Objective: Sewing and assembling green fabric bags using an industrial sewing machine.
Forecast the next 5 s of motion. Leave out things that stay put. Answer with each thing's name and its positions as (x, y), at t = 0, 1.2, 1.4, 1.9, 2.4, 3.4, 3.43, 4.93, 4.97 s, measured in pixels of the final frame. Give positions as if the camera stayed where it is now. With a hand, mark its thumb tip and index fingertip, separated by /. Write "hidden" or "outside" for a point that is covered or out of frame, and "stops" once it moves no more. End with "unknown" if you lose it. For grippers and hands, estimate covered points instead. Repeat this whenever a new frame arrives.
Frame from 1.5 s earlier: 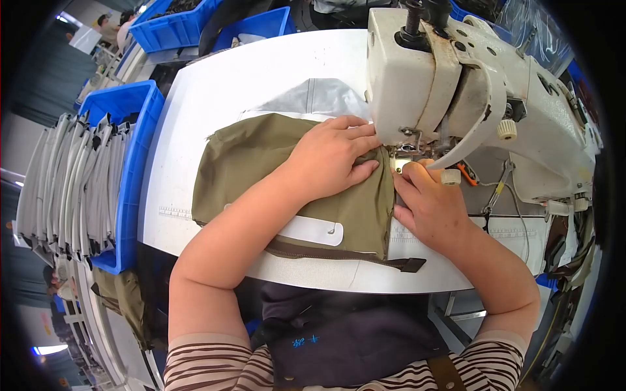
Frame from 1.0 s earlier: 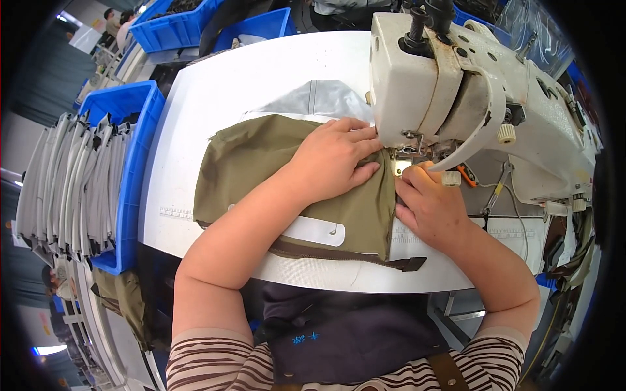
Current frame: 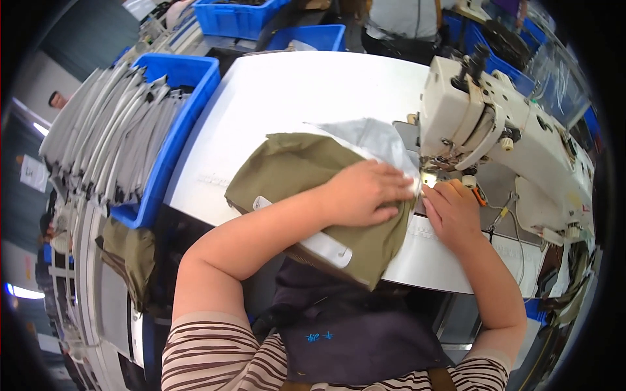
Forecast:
olive green bag with white strip and lining: (323, 195) (245, 177) (208, 161) (236, 180) (294, 171) (336, 167) (336, 167) (335, 146) (334, 146)
left hand: (392, 209)/(412, 192) (171, 124)/(177, 119) (184, 113)/(180, 78) (194, 109)/(209, 91) (377, 160)/(385, 160) (387, 189)/(401, 180) (387, 190)/(402, 182) (399, 178)/(410, 171) (400, 178)/(412, 170)
right hand: (427, 204)/(426, 191) (275, 59)/(276, 47) (243, 99)/(244, 84) (261, 142)/(252, 138) (351, 217)/(356, 203) (419, 223)/(411, 202) (419, 223)/(411, 202) (423, 205)/(420, 184) (423, 204)/(420, 184)

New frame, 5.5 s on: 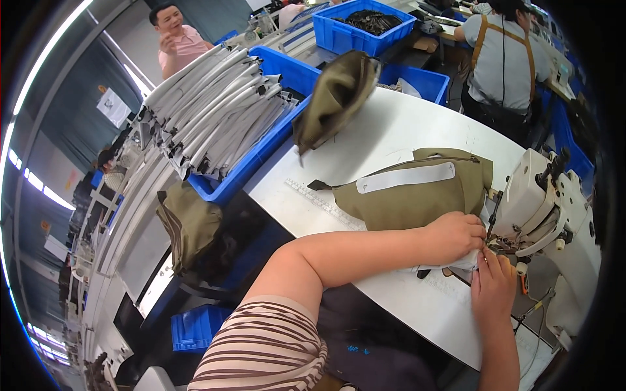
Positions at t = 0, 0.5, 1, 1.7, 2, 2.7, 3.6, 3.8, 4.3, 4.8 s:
olive green bag with white strip and lining: (416, 198) (420, 200) (421, 199) (421, 196) (423, 202) (423, 301) outside outside outside hidden
two-tone green bag with logo label: (335, 100) (335, 100) (335, 100) (335, 100) (335, 100) (335, 100) (335, 100) (335, 100) (369, 151) (374, 144)
left hand: (470, 252)/(480, 247) (471, 251)/(480, 247) (472, 249)/(481, 242) (471, 248)/(481, 243) (473, 249)/(484, 246) (435, 315)/(444, 310) (416, 369)/(458, 332) (427, 358)/(465, 327) (383, 168)/(382, 144) (326, 125)/(328, 126)
right hand: (478, 276)/(483, 255) (477, 278)/(484, 257) (478, 276)/(487, 254) (476, 277)/(483, 256) (476, 280)/(485, 260) (390, 329)/(399, 307) outside/(494, 389) unknown

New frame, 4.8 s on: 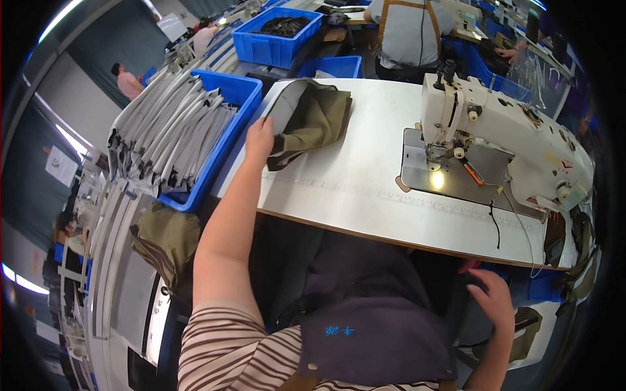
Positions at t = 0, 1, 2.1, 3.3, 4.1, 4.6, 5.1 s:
two-tone green bag with logo label: (307, 119) (315, 180) (326, 193) (343, 196) (356, 206) (358, 207) (365, 200)
orange-handled thread snips: (471, 171) (471, 171) (471, 171) (471, 171) (471, 171) (471, 174) (413, 192)
left hand: (264, 119)/(265, 120) (261, 159)/(269, 157) (356, 213)/(359, 204) (387, 181)/(382, 182) (397, 183)/(405, 179) (389, 174)/(392, 184) (397, 173)/(399, 182)
right hand: (469, 290)/(472, 271) (350, 151)/(351, 146) (370, 208)/(370, 176) (385, 152)/(391, 145) (415, 177)/(415, 170) (477, 186)/(476, 178) (419, 199)/(411, 201)

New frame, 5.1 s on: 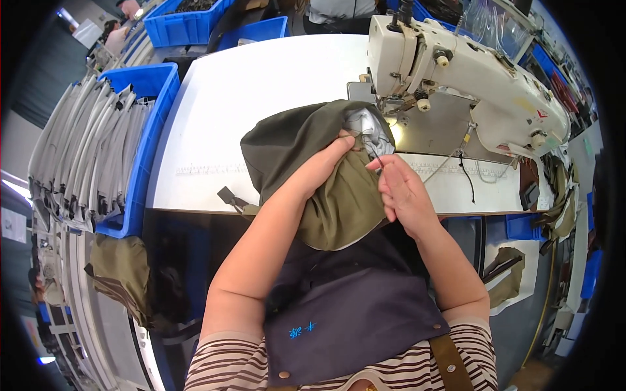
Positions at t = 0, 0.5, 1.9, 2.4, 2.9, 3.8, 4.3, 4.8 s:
two-tone green bag with logo label: (318, 173) (317, 175) (321, 173) (322, 174) (321, 176) (322, 176) (322, 178) (313, 190)
orange-handled thread snips: (379, 161) (365, 173) (365, 170) (364, 172) (363, 173) (365, 174) (321, 166) (248, 193)
left hand: (352, 137)/(355, 147) (349, 137)/(356, 144) (353, 147)/(365, 140) (352, 148)/(364, 143) (349, 145)/(359, 146) (352, 154)/(363, 151) (361, 163)/(372, 156) (362, 216)/(364, 209)
right hand: (384, 165)/(374, 167) (372, 159)/(361, 180) (377, 150)/(364, 168) (375, 155)/(361, 170) (373, 156)/(358, 169) (375, 156)/(360, 170) (330, 153)/(327, 140) (281, 203)/(259, 180)

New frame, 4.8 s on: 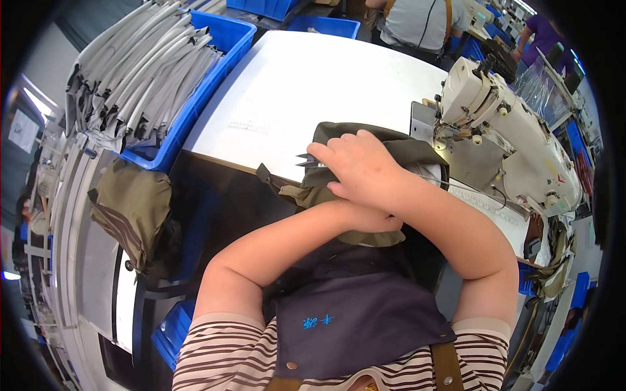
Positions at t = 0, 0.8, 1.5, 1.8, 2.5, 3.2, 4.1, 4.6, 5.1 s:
two-tone green bag with logo label: (367, 181) (331, 162) (354, 175) (366, 188) (368, 195) (367, 196) (375, 197) (373, 198) (369, 200)
orange-handled thread snips: (315, 161) (381, 110) (389, 159) (432, 158) (449, 148) (444, 183) (464, 175) (475, 170) (428, 191)
left hand: (400, 216)/(402, 212) (365, 149)/(375, 132) (382, 164)/(385, 158) (403, 169)/(396, 180) (406, 164)/(407, 177) (404, 182)/(404, 174) (405, 181)/(406, 173) (400, 188)/(398, 181) (389, 188)/(401, 180)
right hand: (334, 183)/(322, 155) (386, 114)/(391, 116) (384, 165)/(385, 158) (419, 158)/(416, 158) (434, 151)/(424, 149) (432, 179)/(426, 171) (441, 161)/(447, 152) (464, 173)/(454, 167) (433, 181)/(425, 202)

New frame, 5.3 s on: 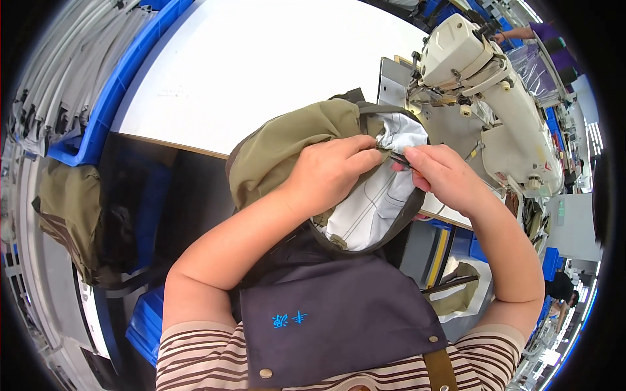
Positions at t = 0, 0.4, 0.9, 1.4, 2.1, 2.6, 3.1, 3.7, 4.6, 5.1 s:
orange-handled thread snips: (399, 158) (394, 157) (397, 159) (395, 159) (394, 159) (395, 163) (389, 158) (392, 167) (390, 166) (396, 182)
left hand: (357, 163)/(374, 155) (358, 164)/(373, 158) (355, 164)/(369, 153) (358, 169)/(369, 159) (355, 169)/(365, 164) (356, 170)/(365, 165) (357, 172)/(367, 166) (360, 169)/(365, 165) (352, 175)/(361, 172) (344, 178)/(357, 174)
right hand: (408, 150)/(401, 175) (399, 151)/(398, 174) (401, 152)/(400, 176) (400, 156)/(398, 179) (397, 159)/(394, 177) (399, 163)/(389, 181) (393, 157)/(388, 174) (394, 157)/(386, 175) (391, 157)/(386, 173) (404, 179)/(393, 189)

